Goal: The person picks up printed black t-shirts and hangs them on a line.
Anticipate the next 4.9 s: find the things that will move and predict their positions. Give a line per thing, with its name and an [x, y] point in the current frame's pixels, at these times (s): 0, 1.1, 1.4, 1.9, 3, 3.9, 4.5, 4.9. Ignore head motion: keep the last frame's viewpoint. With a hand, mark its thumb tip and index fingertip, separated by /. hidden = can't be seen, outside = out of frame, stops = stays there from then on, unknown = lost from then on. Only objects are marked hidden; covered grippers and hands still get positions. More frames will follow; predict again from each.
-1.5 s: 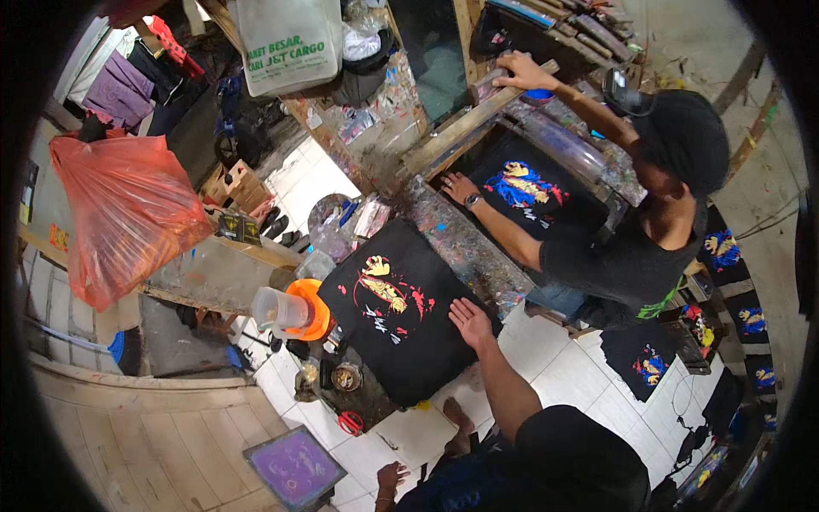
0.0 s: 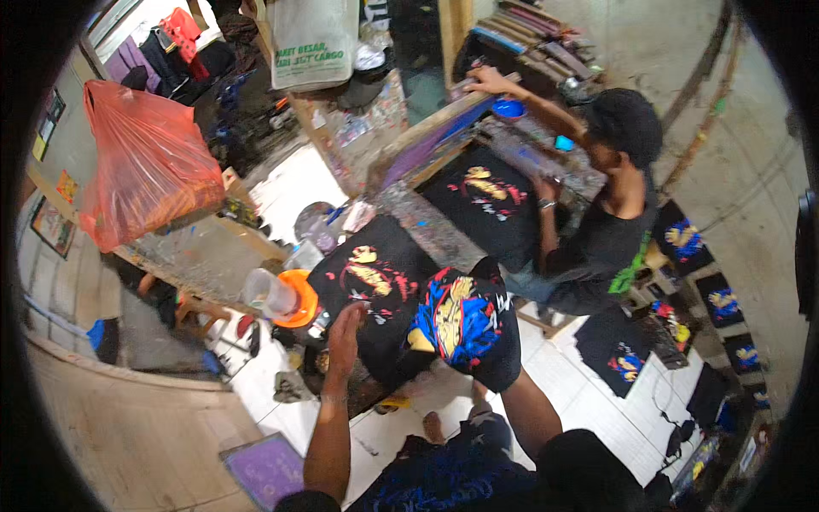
black t-shirt with colorful print: [466, 323] [651, 426] [690, 369] [741, 207] [713, 210] stops
left hand: [360, 322]/[372, 320] [640, 382]/[630, 388] [680, 318]/[672, 323] [718, 173]/[718, 174] [703, 169]/[699, 155] [559, 442]/[561, 444] outside/[531, 510] outside
right hand: [477, 311]/[459, 299] [667, 452]/[663, 449] [714, 392]/[709, 395] [767, 248]/[764, 247] [741, 238]/[740, 242] [655, 412]/[656, 413] [590, 400]/[586, 404] [560, 435]/[556, 431]

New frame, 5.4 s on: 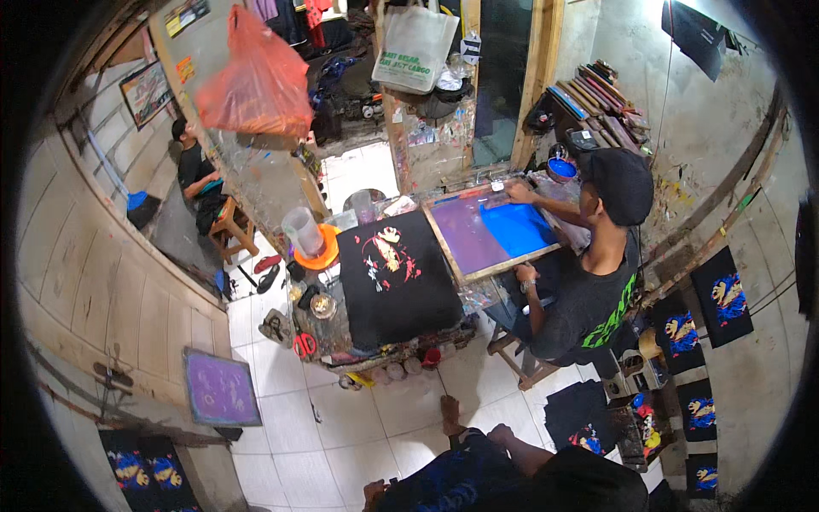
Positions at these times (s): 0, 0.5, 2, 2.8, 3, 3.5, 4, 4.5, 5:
black t-shirt with colorful print: [519, 233] [519, 233] [519, 233] [436, 305] [479, 339] [537, 445] [631, 470] [735, 416] [745, 391]
left hand: [389, 486]/[386, 483] [369, 415]/[371, 416] [345, 391]/[346, 396] [357, 244]/[365, 245] [418, 266]/[432, 280] [561, 384]/[560, 388] [653, 425]/[645, 428] [755, 366]/[753, 368] [754, 349]/[749, 348]
right hand: [493, 444]/[493, 441] [455, 380]/[458, 387] [451, 278]/[444, 275] [462, 292]/[450, 285] [505, 338]/[493, 325] [571, 486]/[573, 471] [648, 508]/[647, 505] unknown

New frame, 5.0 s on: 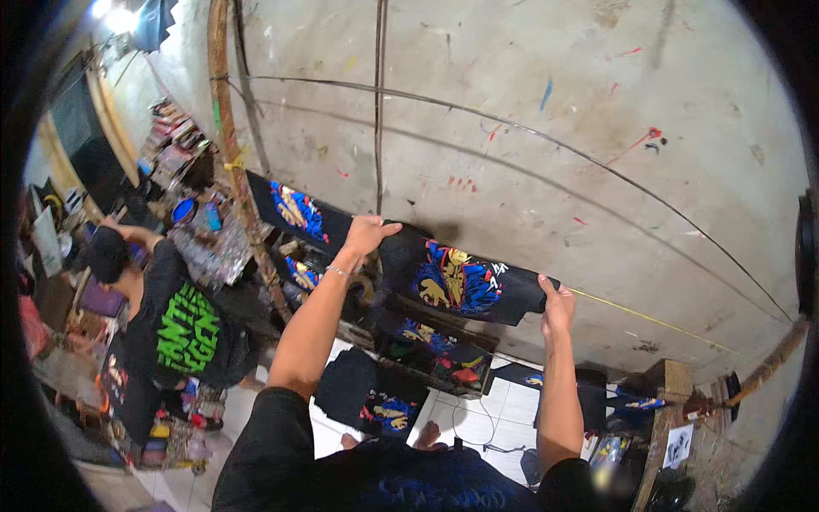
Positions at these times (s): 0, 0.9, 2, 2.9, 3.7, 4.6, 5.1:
left hand: [397, 230]/[384, 236] [385, 259]/[376, 222] [336, 495]/[338, 498] outside [199, 497]/[202, 500] [159, 467]/[163, 469] [152, 470]/[154, 471]
right hand: [541, 279]/[542, 280] [523, 307]/[535, 285] [442, 435]/[444, 433] [264, 448]/[270, 448] [199, 435]/[208, 436] [176, 437]/[180, 440] [163, 410]/[165, 412]

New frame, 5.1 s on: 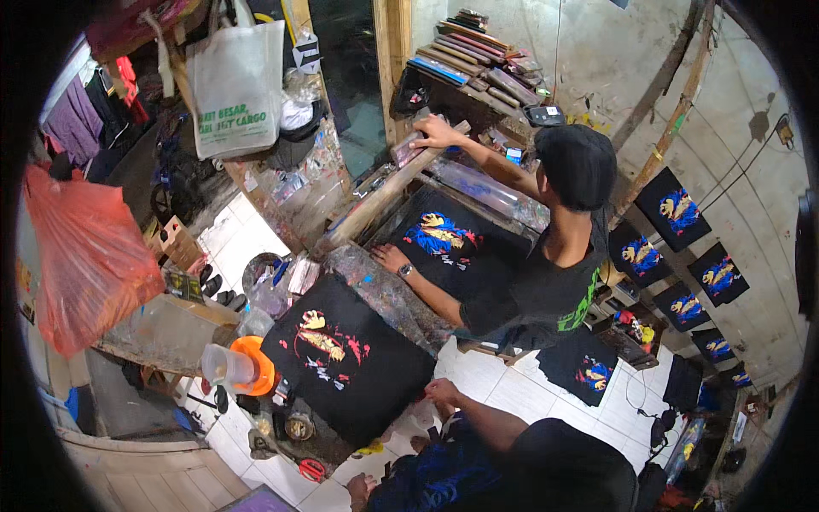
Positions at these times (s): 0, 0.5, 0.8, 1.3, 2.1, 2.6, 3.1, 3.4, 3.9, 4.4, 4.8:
black t-shirt with colorful print: [454, 246] [454, 246] [401, 281] [364, 336] [603, 457] [647, 468] [708, 413] [746, 356] [751, 313] [745, 322] [744, 320]
left hand: [370, 477]/[368, 476] [377, 473]/[377, 469] [381, 499]/[381, 492] [332, 471]/[334, 468] [618, 419]/[623, 421] [672, 432]/[669, 434] [720, 380]/[716, 383] [758, 327]/[755, 326] [758, 293]/[756, 296] [752, 294]/[749, 293] [748, 293]/[746, 288]
right hand: [425, 388]/[423, 390] [397, 335]/[389, 332] [387, 338]/[381, 335] [391, 330]/[389, 323] [647, 479]/[643, 461] [668, 492]/[666, 490] [730, 429]/[728, 429] [774, 365]/[773, 362] [773, 321]/[771, 322] [768, 322]/[767, 323] [765, 325]/[765, 322]

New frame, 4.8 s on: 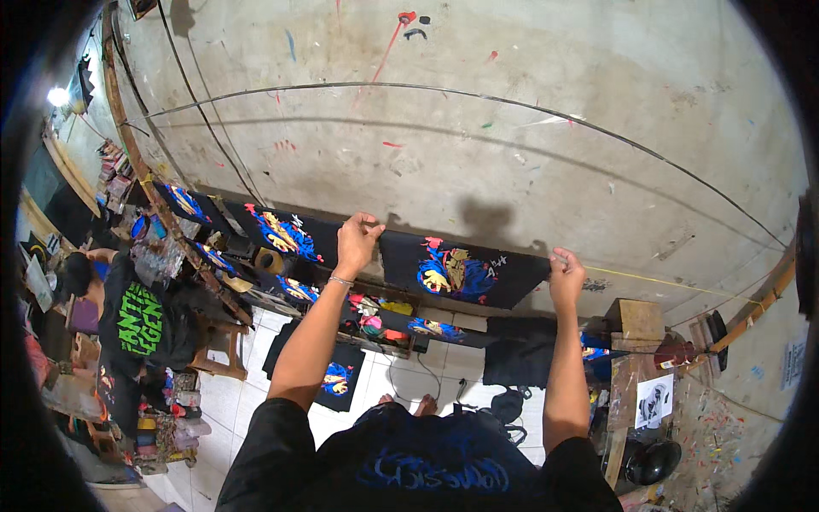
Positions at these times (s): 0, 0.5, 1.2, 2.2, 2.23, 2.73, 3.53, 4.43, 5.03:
left hand: [382, 229]/[373, 221] [353, 355]/[348, 347] [313, 467]/[315, 463] outside outside [209, 495]/[213, 496] [173, 477]/[177, 477] [131, 451]/[133, 452] [121, 435]/[122, 436]
right hand: [552, 260]/[555, 252] [543, 328]/[544, 314] [417, 410]/[418, 408] [208, 438]/[206, 434] [192, 436]/[190, 432] [206, 425]/[208, 423] [153, 402]/[157, 403] [172, 411]/[176, 411] [154, 429]/[159, 429]

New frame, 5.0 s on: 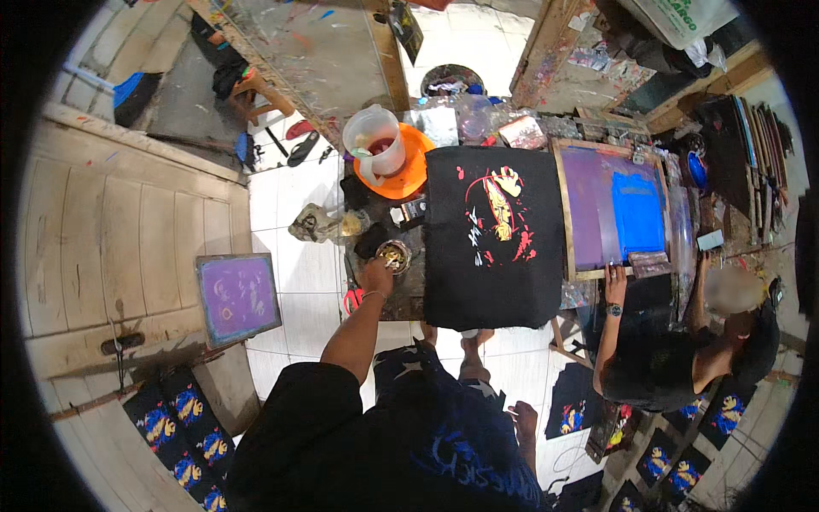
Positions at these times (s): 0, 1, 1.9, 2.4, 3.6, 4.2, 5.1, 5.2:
right hand: [520, 405]/[517, 401] [512, 408]/[509, 405] [515, 395]/[511, 393] [506, 397]/[504, 394] [514, 401]/[511, 397] [500, 406]/[499, 402] [508, 405]/[506, 401] [509, 404]/[507, 400]

